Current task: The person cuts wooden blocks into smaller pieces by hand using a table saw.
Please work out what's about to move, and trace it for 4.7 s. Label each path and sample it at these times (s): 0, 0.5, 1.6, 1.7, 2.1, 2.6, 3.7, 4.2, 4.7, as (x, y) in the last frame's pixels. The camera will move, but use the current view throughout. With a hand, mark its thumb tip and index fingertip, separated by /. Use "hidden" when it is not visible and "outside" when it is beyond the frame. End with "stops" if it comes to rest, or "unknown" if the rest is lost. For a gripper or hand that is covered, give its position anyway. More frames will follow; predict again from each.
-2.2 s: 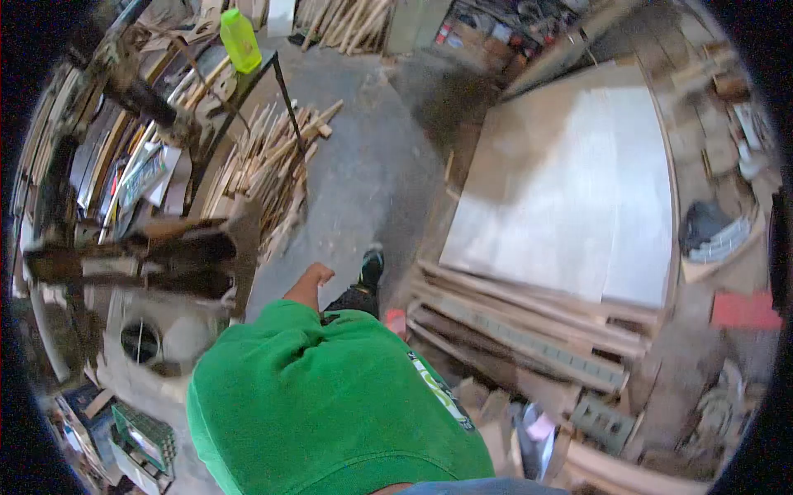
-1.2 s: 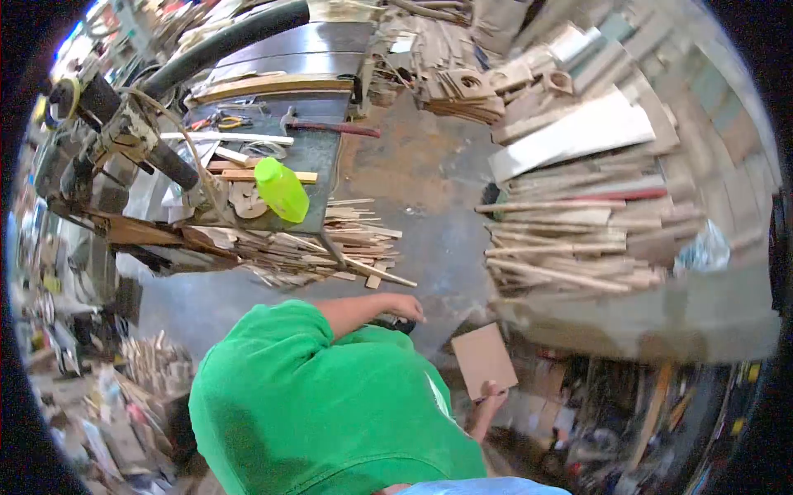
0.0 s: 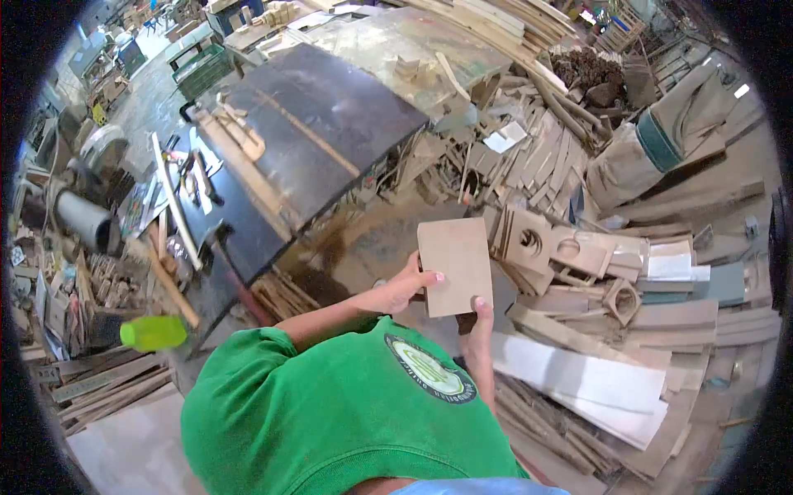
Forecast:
stack of brown wooden boards: (455, 266) (437, 123) (416, 98) stops
brown wooden board: hidden hidden (366, 103) (339, 112) (273, 152) (268, 159) (255, 143) (247, 134) (240, 124)
left hand: (441, 276)/(432, 251) (437, 142)/(416, 127) (348, 92)/(318, 98) (331, 113)/(300, 116) (304, 180)/(302, 183) (279, 180)/(266, 176) (247, 163)/(240, 150) (239, 154)/(232, 141) (227, 140)/(226, 134)
right hand: (478, 297)/(468, 279) (463, 132)/(455, 137) (390, 97)/(382, 85) (361, 108)/(356, 97) (286, 145)/(286, 135) (290, 159)/(280, 140) (280, 146)/(265, 133) (267, 135)/(254, 122) (257, 126)/(246, 114)

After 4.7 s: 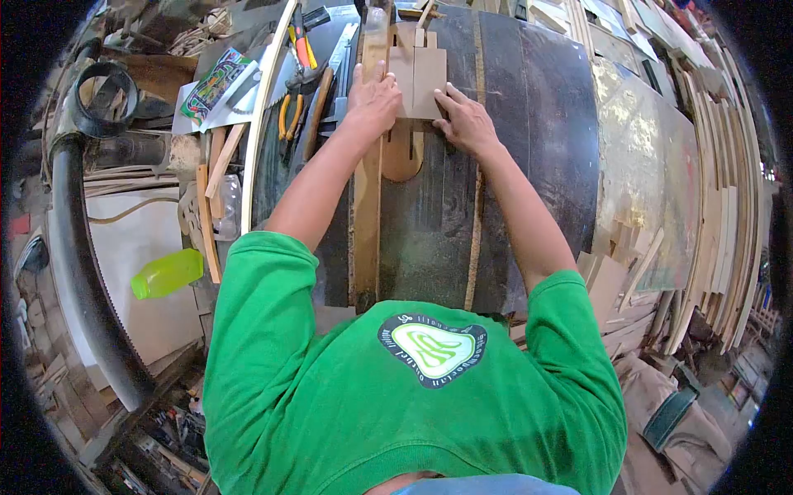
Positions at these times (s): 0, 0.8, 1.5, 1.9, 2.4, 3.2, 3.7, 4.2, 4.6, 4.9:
brown wooden board: (421, 83) (466, 198) (481, 208) (523, 227) (560, 242) (558, 214) stops
narrow wooden block: hidden (404, 21) (408, 1) (410, 11) (564, 162) (399, 192) (400, 181) (400, 149) (401, 121) (401, 105)
left hand: (384, 105)/(391, 89) (392, 43)/(395, 34) (392, 16)/(401, 6) (400, 4)/(403, 1) (540, 165)/(553, 159) (380, 246)/(377, 232) (383, 212)/(389, 180) (383, 186)/(389, 148) (384, 157)/(391, 118) (384, 141)/(392, 104)
right hand: (438, 122)/(439, 91) (473, 239)/(477, 204) (474, 243)/(497, 217) (513, 254)/(538, 234) (562, 280)/(566, 255) (396, 228)/(410, 204) (426, 217)/(425, 199) (473, 216)/(475, 205) stops

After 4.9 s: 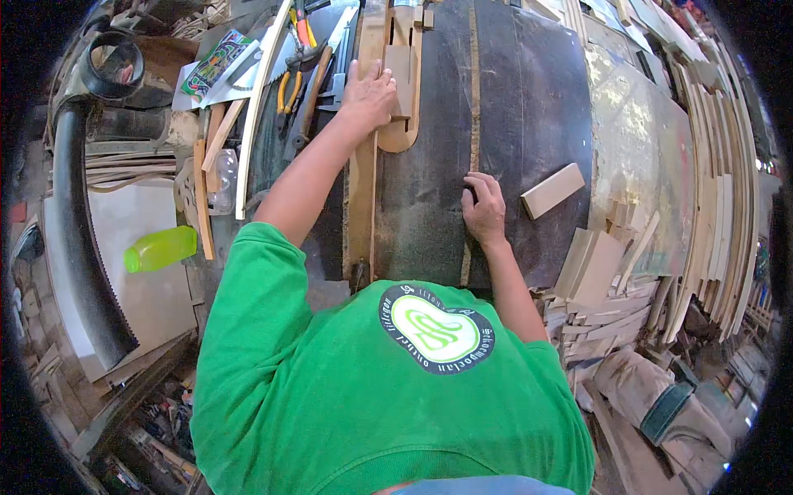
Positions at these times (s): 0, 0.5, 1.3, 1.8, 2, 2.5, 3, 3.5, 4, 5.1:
narrow wooden block: (398, 80) (400, 54) outside (525, 163) (518, 206) (459, 237) (428, 168) (412, 144) (412, 142) (412, 113)
left hand: (380, 115)/(389, 80) (382, 89)/(390, 57) outside (481, 132)/(502, 120) (505, 202)/(514, 160) (420, 183)/(446, 204) (406, 207)/(380, 181) (366, 179)/(362, 168) (381, 156)/(384, 135) (382, 124)/(386, 106)
right hand: (469, 190)/(469, 178) (468, 191)/(469, 178) (467, 189)/(468, 179) (554, 167)/(505, 159) (538, 193)/(496, 196) (483, 269)/(472, 223) (446, 197)/(459, 163) (436, 163)/(438, 129) (435, 160)/(431, 129) (434, 128)/(430, 107)

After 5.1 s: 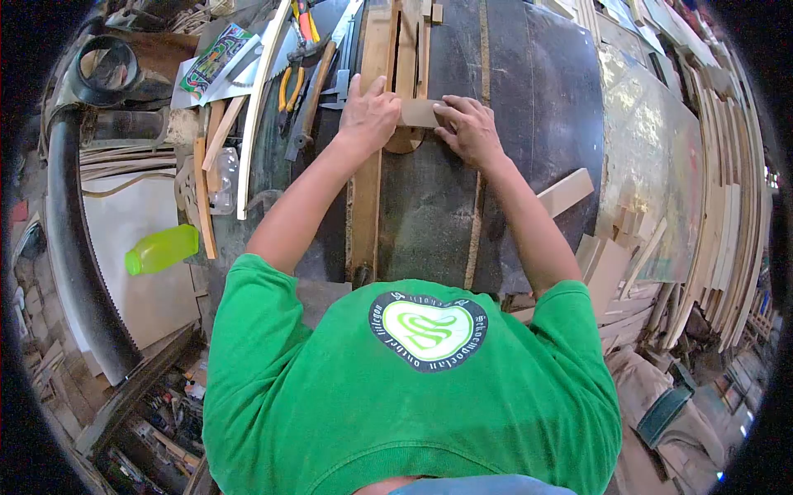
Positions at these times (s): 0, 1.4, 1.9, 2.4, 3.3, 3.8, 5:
narrow wooden block: (419, 113) (458, 128) (412, 144) (415, 134) (424, 75) (450, 110) (403, 139)
small square wooden block: hidden (400, 170) (394, 195) stops
small square wooden block: hidden hidden hidden hidden hidden (403, 105) (394, 194)
left hand: (387, 123)/(391, 105) (383, 174)/(388, 158) (378, 172)/(376, 159) (385, 144)/(388, 126) (390, 85)/(391, 69) (386, 116)/(388, 99) (391, 148)/(392, 138)
right hand: (441, 129)/(437, 107) (477, 151)/(477, 124) (431, 161)/(431, 137) (437, 150)/(433, 129) (438, 89)/(435, 71) (460, 123)/(459, 104) (419, 163)/(412, 144)

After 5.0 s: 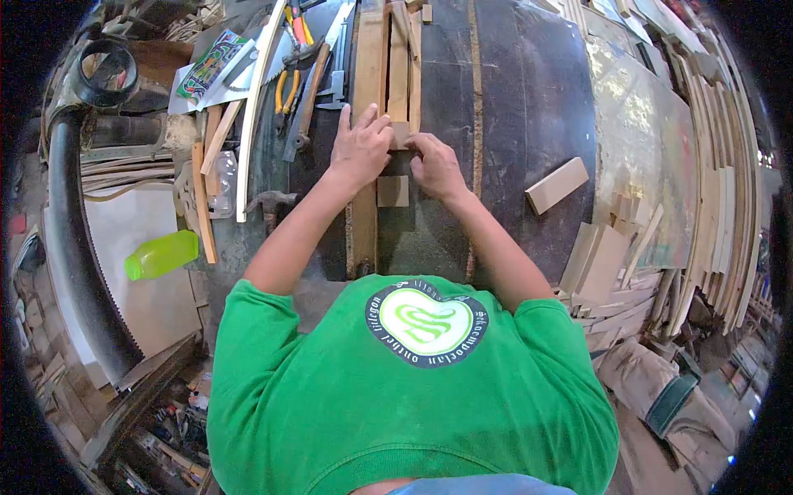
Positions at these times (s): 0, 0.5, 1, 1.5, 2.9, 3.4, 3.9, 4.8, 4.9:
narrow wooden block: (399, 135) (400, 99) (400, 81) (399, 66) (485, 208) (541, 246) (656, 234) (660, 213) (654, 211)
left hand: (387, 144)/(388, 134) (381, 100)/(384, 97) (383, 90)/(384, 75) (382, 74)/(385, 65) (419, 239)/(416, 224) (531, 251)/(534, 217) (646, 226)/(631, 204) (657, 196)/(639, 179) (648, 202)/(634, 186)
right hand: (415, 158)/(407, 140) (471, 167)/(471, 155) (476, 172)/(474, 161) (476, 171)/(475, 161) (475, 228)/(506, 195) (535, 267)/(570, 242) (664, 241)/(658, 229) (670, 218)/(662, 213) (664, 216)/(655, 211)

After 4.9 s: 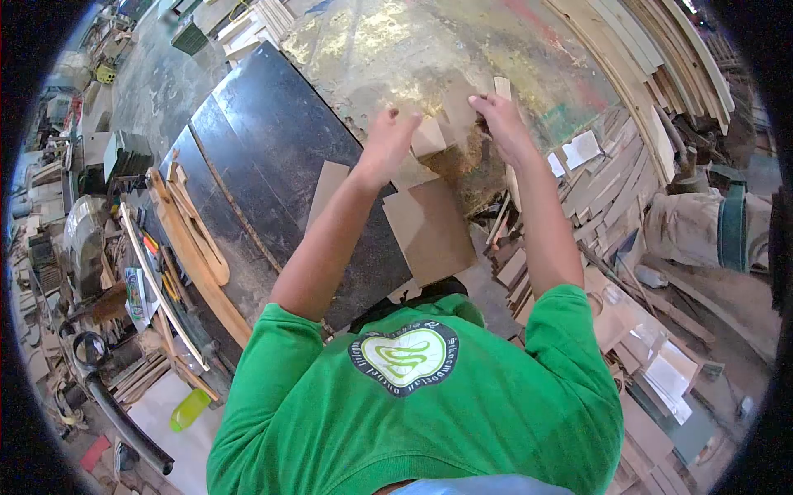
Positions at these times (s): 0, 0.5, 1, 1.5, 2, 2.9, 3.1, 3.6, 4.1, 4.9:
brown wooden board: (327, 196) (327, 196) (327, 196) (331, 205) (282, 284) (273, 268) (256, 264) (234, 266) (232, 266) (218, 238)
narrow wooden block: (461, 104) (452, 127) (451, 128) (451, 128) hidden hidden hidden hidden hidden hidden
left hand: (414, 118)/(402, 115) (424, 143)/(423, 143) (370, 141)/(374, 145) (320, 243)/(295, 214) (253, 328)/(239, 288) (254, 315)/(253, 303) (247, 326)/(247, 317) (230, 338)/(229, 333) (221, 294)/(209, 284) (203, 263)/(200, 255)
right hand: (473, 98)/(465, 102) (449, 134)/(474, 108) (426, 94)/(436, 77) (340, 187)/(316, 159) (299, 304)/(272, 276) (259, 279)/(255, 278) (266, 284)/(247, 258) (242, 271)/(223, 263) (242, 271)/(225, 260) (223, 245)/(210, 234)

